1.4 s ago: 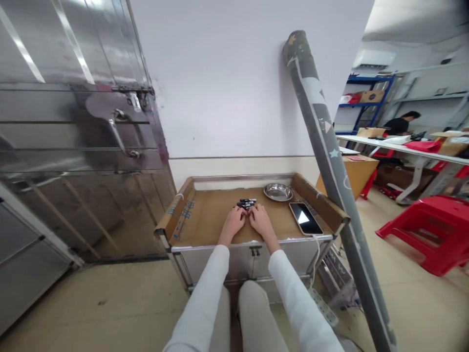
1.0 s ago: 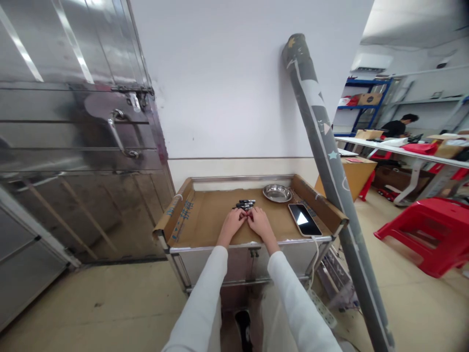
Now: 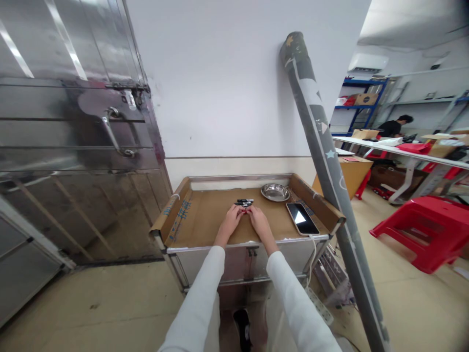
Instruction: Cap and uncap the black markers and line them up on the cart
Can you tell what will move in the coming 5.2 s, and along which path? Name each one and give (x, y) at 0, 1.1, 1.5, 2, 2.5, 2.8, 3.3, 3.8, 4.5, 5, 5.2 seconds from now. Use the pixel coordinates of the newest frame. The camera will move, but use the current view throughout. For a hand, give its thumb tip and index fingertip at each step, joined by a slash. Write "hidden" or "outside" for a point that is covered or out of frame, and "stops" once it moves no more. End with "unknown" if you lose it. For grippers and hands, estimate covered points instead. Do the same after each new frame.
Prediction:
red-capped marker: (244, 212) (244, 212) (245, 210) (243, 210) (227, 205) (224, 209) (218, 208) stops
left hand: (242, 213)/(245, 211) (243, 214)/(243, 214) (241, 211)/(241, 210) (240, 210)/(241, 209) (223, 209)/(224, 207) (219, 212)/(220, 210) (224, 212)/(226, 208) (235, 216)/(237, 213) (234, 211)/(239, 209) stops

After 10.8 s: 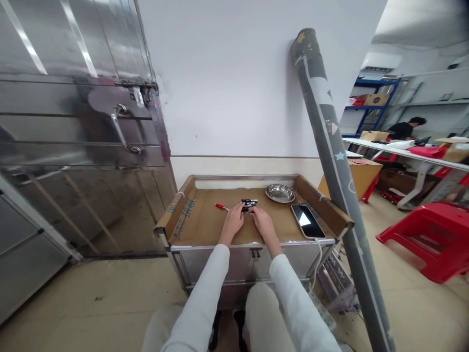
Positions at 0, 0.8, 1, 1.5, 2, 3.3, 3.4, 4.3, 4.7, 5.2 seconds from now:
black-capped marker: (248, 211) (248, 212) (249, 211) (249, 211) (250, 210) (227, 205) (226, 209) (221, 209) stops
left hand: (241, 213)/(246, 204) (245, 215)/(247, 210) (245, 214)/(246, 211) (243, 213)/(246, 211) (243, 212)/(246, 210) (222, 210)/(224, 207) (221, 210)/(222, 209) (228, 209)/(232, 207) (245, 213)/(247, 211) (248, 213)/(247, 212)
right hand: (253, 214)/(249, 213) (255, 212)/(254, 212) (257, 212)/(256, 211) (262, 213)/(260, 212) (264, 214)/(261, 212) (256, 214)/(255, 204) (256, 214)/(256, 205) (256, 213)/(256, 208) (258, 213)/(257, 211) (257, 214)/(256, 212)

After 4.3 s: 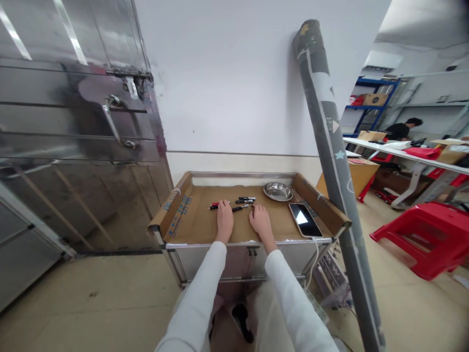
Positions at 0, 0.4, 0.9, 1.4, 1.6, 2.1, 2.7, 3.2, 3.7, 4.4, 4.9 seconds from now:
black-capped marker: (241, 207) (244, 206) (247, 208) (248, 208) (248, 207) (248, 207) (248, 207) (247, 207) (247, 208) (246, 206) (231, 200)
left hand: (226, 207)/(229, 205) (242, 211)/(244, 209) (245, 211)/(245, 211) (244, 208)/(248, 206) (245, 209)/(248, 208) (246, 209)/(247, 209) (245, 207)/(244, 211) (245, 208)/(245, 207) (244, 211)/(244, 209) (242, 209)/(244, 207) (230, 205)/(230, 203)

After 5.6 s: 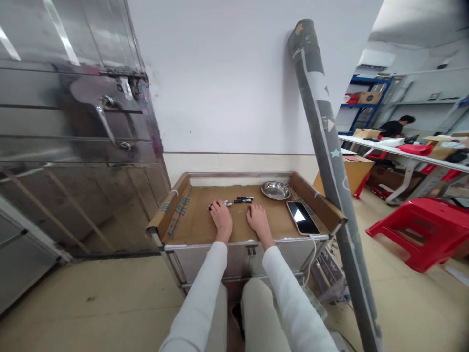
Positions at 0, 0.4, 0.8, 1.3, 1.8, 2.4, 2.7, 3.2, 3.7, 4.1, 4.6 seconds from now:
left hand: (220, 208)/(221, 204) (222, 207)/(223, 204) (222, 207)/(223, 205) (222, 207)/(222, 205) (238, 213)/(240, 211) (239, 211)/(240, 211) (240, 211)/(241, 211) (239, 211)/(242, 212) (239, 212)/(243, 209) (242, 212)/(243, 203) (241, 213)/(241, 211)

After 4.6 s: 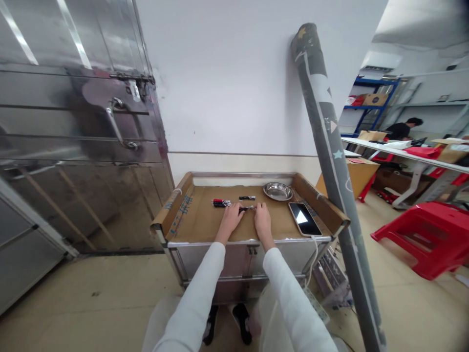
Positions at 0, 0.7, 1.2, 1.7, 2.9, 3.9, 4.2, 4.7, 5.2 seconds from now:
black-capped marker: (247, 208) (246, 207) (242, 206) (226, 207) stops
left hand: (243, 212)/(244, 210) (242, 212)/(243, 209) (241, 210)/(243, 208) (229, 208)/(227, 205) stops
right hand: (260, 210)/(255, 209) (257, 208)/(252, 205) (251, 212)/(245, 201) (251, 211)/(247, 207) (251, 211)/(246, 212) stops

